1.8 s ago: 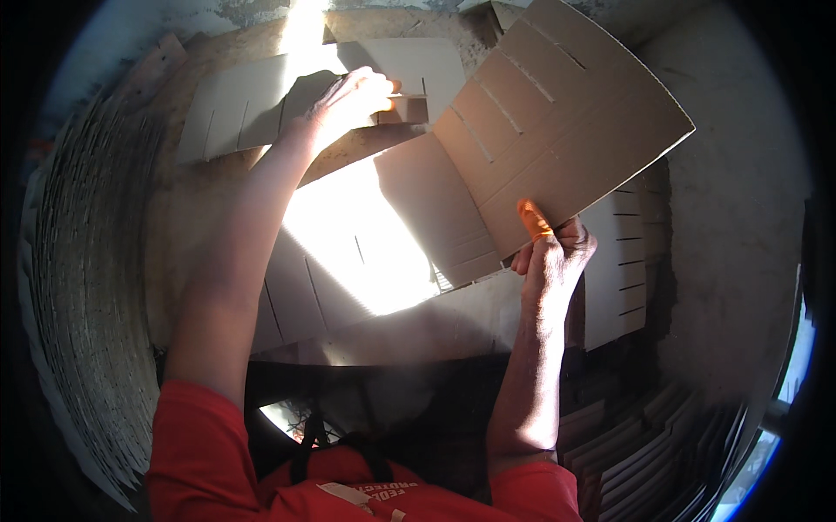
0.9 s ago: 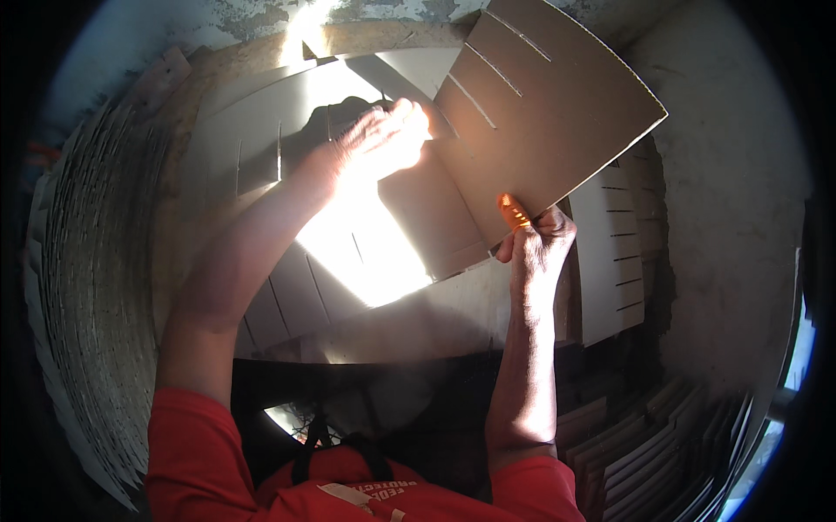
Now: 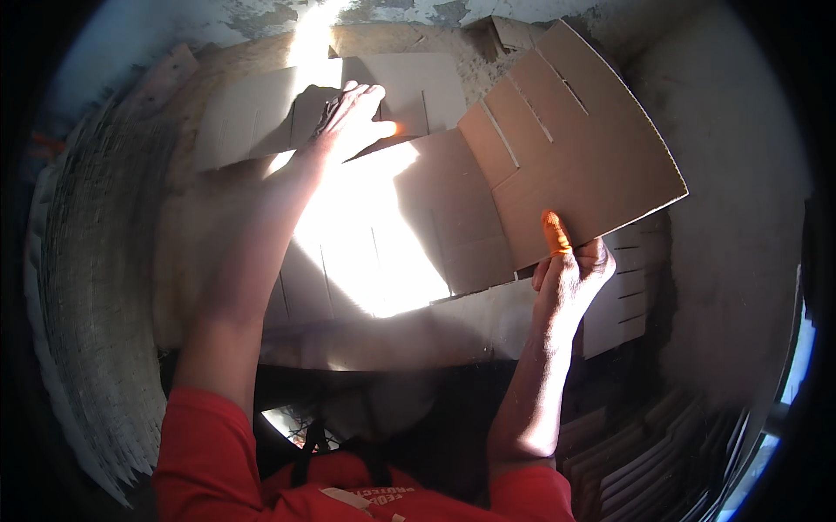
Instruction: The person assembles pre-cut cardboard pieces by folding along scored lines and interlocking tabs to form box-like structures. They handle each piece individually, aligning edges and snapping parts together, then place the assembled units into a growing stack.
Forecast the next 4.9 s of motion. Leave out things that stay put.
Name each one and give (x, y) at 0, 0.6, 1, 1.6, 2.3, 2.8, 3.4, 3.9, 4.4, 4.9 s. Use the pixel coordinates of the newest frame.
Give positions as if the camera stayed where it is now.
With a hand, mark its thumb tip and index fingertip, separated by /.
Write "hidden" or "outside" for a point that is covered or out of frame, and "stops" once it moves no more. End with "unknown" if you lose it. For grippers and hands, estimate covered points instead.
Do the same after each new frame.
interlocked cardboard divider assembly: (490, 202) (492, 203) (494, 197) (503, 209) (507, 219) (495, 216) (500, 207) (513, 226) (573, 196) (463, 205)
long slotted cardboard strip: (327, 104) (333, 104) (349, 84) (366, 128) (371, 246) (371, 248) (413, 241) (422, 278) hidden hidden
long slotted cardboard strip: hidden hidden hidden hidden (335, 97) (330, 104) (369, 47) (400, 92) (364, 201) (359, 225)
left hand: (390, 126)/(377, 105) (383, 112)/(388, 115) (407, 86)/(419, 72) (433, 163)/(452, 151) (440, 168)/(429, 131) (396, 121)/(392, 117) (419, 66)/(444, 48) (444, 130)/(462, 123) (487, 302)/(496, 274) (359, 115)/(362, 94)
right hand: (564, 237)/(551, 228) (555, 227)/(562, 254) (547, 235)/(550, 223) (538, 218)/(542, 210) (581, 242)/(585, 239) (585, 249)/(580, 256) (568, 242)/(572, 248) (567, 239)/(573, 237) (597, 255)/(608, 239) (604, 277)/(611, 259)

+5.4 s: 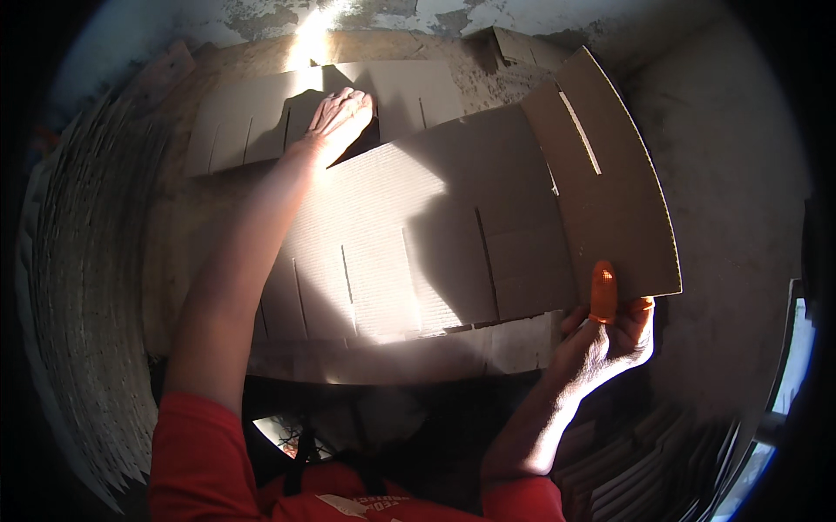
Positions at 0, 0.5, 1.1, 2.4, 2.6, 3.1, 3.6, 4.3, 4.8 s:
interlocked cardboard divider assembly: (477, 228) (454, 209) (446, 200) (416, 216) (417, 230) (340, 250) (355, 223) (350, 245) (342, 239)
long slotted cardboard strip: (392, 235) (395, 233) (406, 248) hidden hidden hidden hidden hidden hidden
long slotted cardboard strip: (327, 107) (347, 29) (411, 45) hidden hidden hidden hidden hidden hidden
wide slotted cardboard sheet: (654, 341) (654, 341) (654, 341) (654, 341) (654, 341) (654, 341) (654, 341) (608, 297) (613, 289)
left hand: (362, 111)/(363, 105) (370, 59)/(389, 40) (426, 92)/(467, 77) (230, 306)/(236, 260) (203, 331)/(207, 290) (131, 386)/(111, 359) (121, 331)/(140, 288) (101, 290)/(120, 260) (97, 366)/(98, 337)
right hand: (601, 280)/(609, 277) (585, 292)/(590, 273) (568, 276)/(566, 274) (548, 152)/(538, 141) (501, 152)/(496, 133) (463, 413)/(498, 365) (544, 333)/(545, 316) (567, 339)/(589, 305) (587, 333)/(593, 298)

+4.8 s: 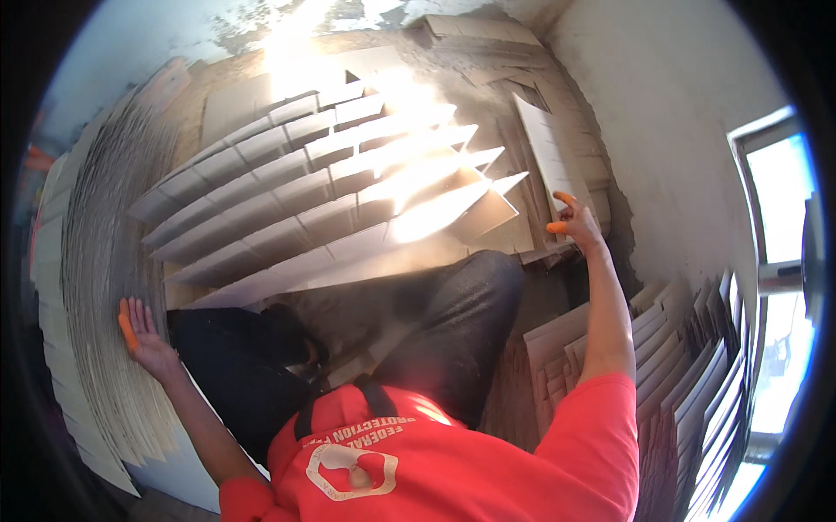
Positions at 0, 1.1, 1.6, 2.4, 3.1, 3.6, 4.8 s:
interlocked cardboard divider assembly: (333, 189) (303, 192) (302, 197) (310, 221) (312, 192) (330, 183) (321, 194)
wide slotted cardboard sheet: (549, 157) (457, 97) (457, 115) (431, 126) (398, 131) (392, 154) (395, 151)
wide slotted cardboard sheet: hidden (558, 226) (558, 226) (558, 226) (558, 226) (558, 226) (585, 109)
left hand: (122, 322)/(123, 301) (374, 227)/(371, 221) (376, 225)/(377, 215) (339, 153)/(335, 141) (281, 112)/(283, 112) (285, 111)/(281, 111) (238, 276)/(229, 242)
right hand: (558, 226)/(554, 196) (589, 136)/(574, 66) (567, 152)/(550, 89) (546, 166)/(527, 100) (495, 178)/(489, 167) (445, 214)/(434, 160) (613, 163)/(614, 148)

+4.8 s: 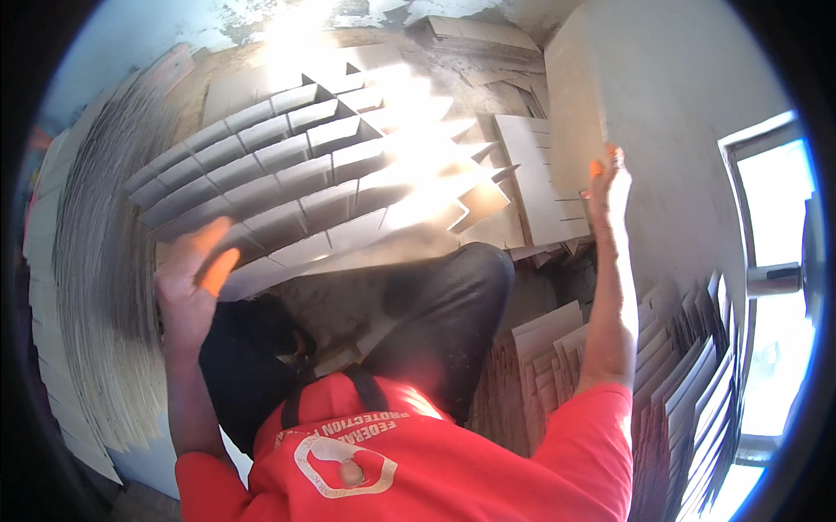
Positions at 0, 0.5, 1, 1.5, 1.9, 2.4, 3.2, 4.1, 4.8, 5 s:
interlocked cardboard divider assembly: (320, 176) (267, 187) (268, 189) (269, 184) (272, 184) (317, 165) (317, 165) (256, 180) (251, 182) (259, 178)
wide slotted cardboard sheet: (577, 111) (394, 102) (374, 110) (371, 111) (334, 133) (321, 141) stops
wide slotted cardboard sheet: (536, 183) (536, 183) (536, 183) (536, 183) (536, 183) (536, 183) (541, 170) (212, 153) (248, 141) (243, 150)
left hand: (232, 255)/(226, 219) (326, 258)/(319, 225) (336, 241)/(334, 222) (339, 236)/(337, 219) (338, 237)/(337, 226) (325, 256)/(321, 218) (276, 252)/(271, 220) (283, 250)/(282, 235) (283, 242)/(283, 230) (286, 243)/(286, 232)
right hand: (603, 163)/(604, 150) (528, 131)/(519, 50) (483, 142)/(468, 69) (484, 146)/(476, 79) (422, 180)/(394, 141) (520, 168)/(526, 151) (539, 223)/(546, 194) (421, 125)/(383, 33) (389, 152)/(353, 58) (377, 174)/(332, 87)

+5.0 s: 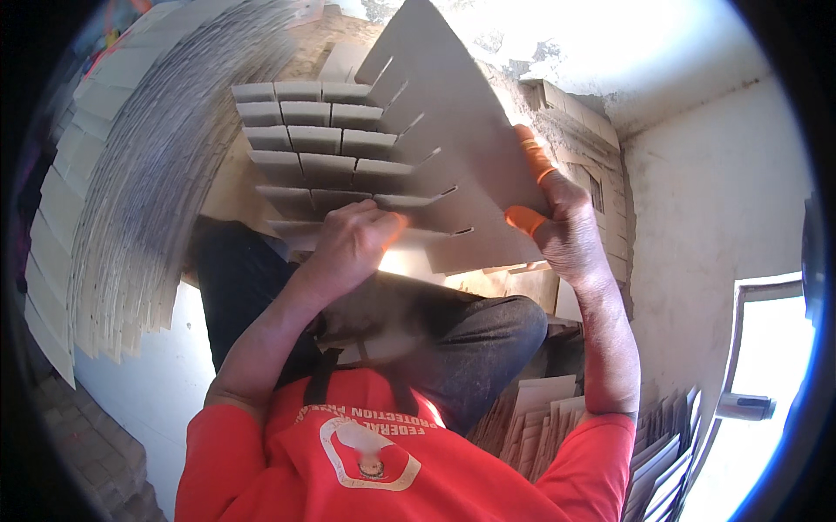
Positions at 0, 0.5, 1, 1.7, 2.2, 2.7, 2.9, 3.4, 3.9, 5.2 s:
interlocked cardboard divider assembly: (359, 157) (405, 168) (425, 177) (403, 172) (403, 172) (343, 154) (343, 153) (337, 150) (333, 144) (407, 179)
wide slotted cardboard sheet: (451, 144) (405, 151) (403, 158) (403, 158) (403, 158) hidden hidden hidden hidden hidden
wide slotted cardboard sheet: (568, 303) (568, 303) (568, 303) (633, 268) (675, 205) (446, 147) (449, 149) (401, 142) (359, 140) (370, 128)
left hand: (392, 231)/(398, 222) (388, 229)/(394, 219) (381, 227)/(391, 209) (345, 229)/(354, 187) (321, 230)/(319, 192) (339, 228)/(342, 211) (339, 225)/(340, 213) (347, 225)/(347, 212) (350, 224)/(349, 218) (357, 201)/(354, 187)
right hand: (515, 215)/(518, 132) (484, 216)/(476, 177) (552, 303)/(574, 276) (588, 287)/(601, 276) (663, 237)/(692, 206) (520, 188)/(544, 96) (521, 182)/(540, 90) (487, 173)/(483, 84) (456, 200)/(440, 108) (424, 183)/(406, 159)

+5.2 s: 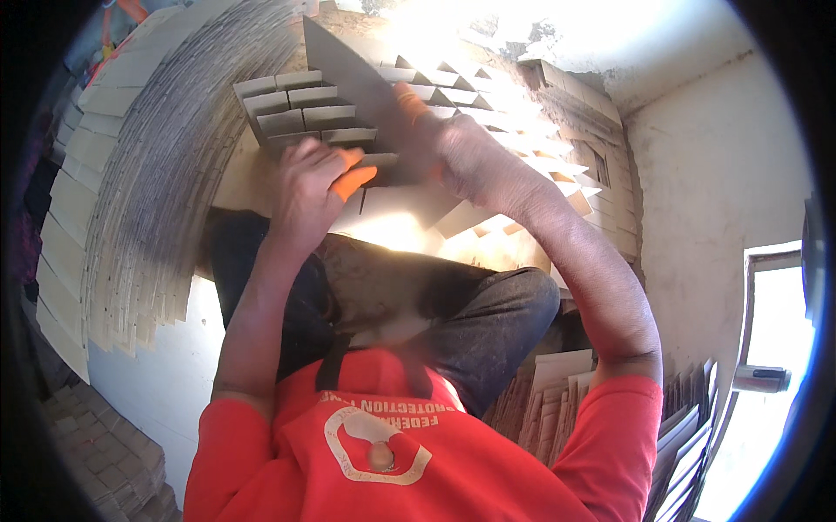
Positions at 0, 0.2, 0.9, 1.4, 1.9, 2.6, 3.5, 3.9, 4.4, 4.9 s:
interlocked cardboard divider assembly: (411, 157) (404, 152) (439, 147) (449, 156) (449, 156) (316, 155) (312, 156) (310, 153) (314, 152) (343, 156)
wide slotted cardboard sheet: (573, 259) (573, 259) (573, 259) (643, 224) (538, 133) (360, 120) (330, 134) (304, 128) (307, 129) (304, 123)
left hand: (364, 176)/(361, 163) (357, 170)/(362, 162) (377, 173)/(391, 126) (303, 175)/(304, 138) (326, 229)/(321, 186) (333, 217)/(334, 203) (336, 221)/(339, 209) (340, 222)/(341, 209) (348, 218)/(351, 204) (353, 214)/(355, 203)
right hand: (428, 154)/(409, 132) (437, 169)/(406, 111) (579, 241)/(612, 223) (629, 252)/(631, 248) (607, 164)/(614, 103) (504, 135)/(490, 65) (490, 147)/(477, 73) (482, 144)/(464, 79) (445, 143)/(417, 90) (412, 164)/(377, 97)

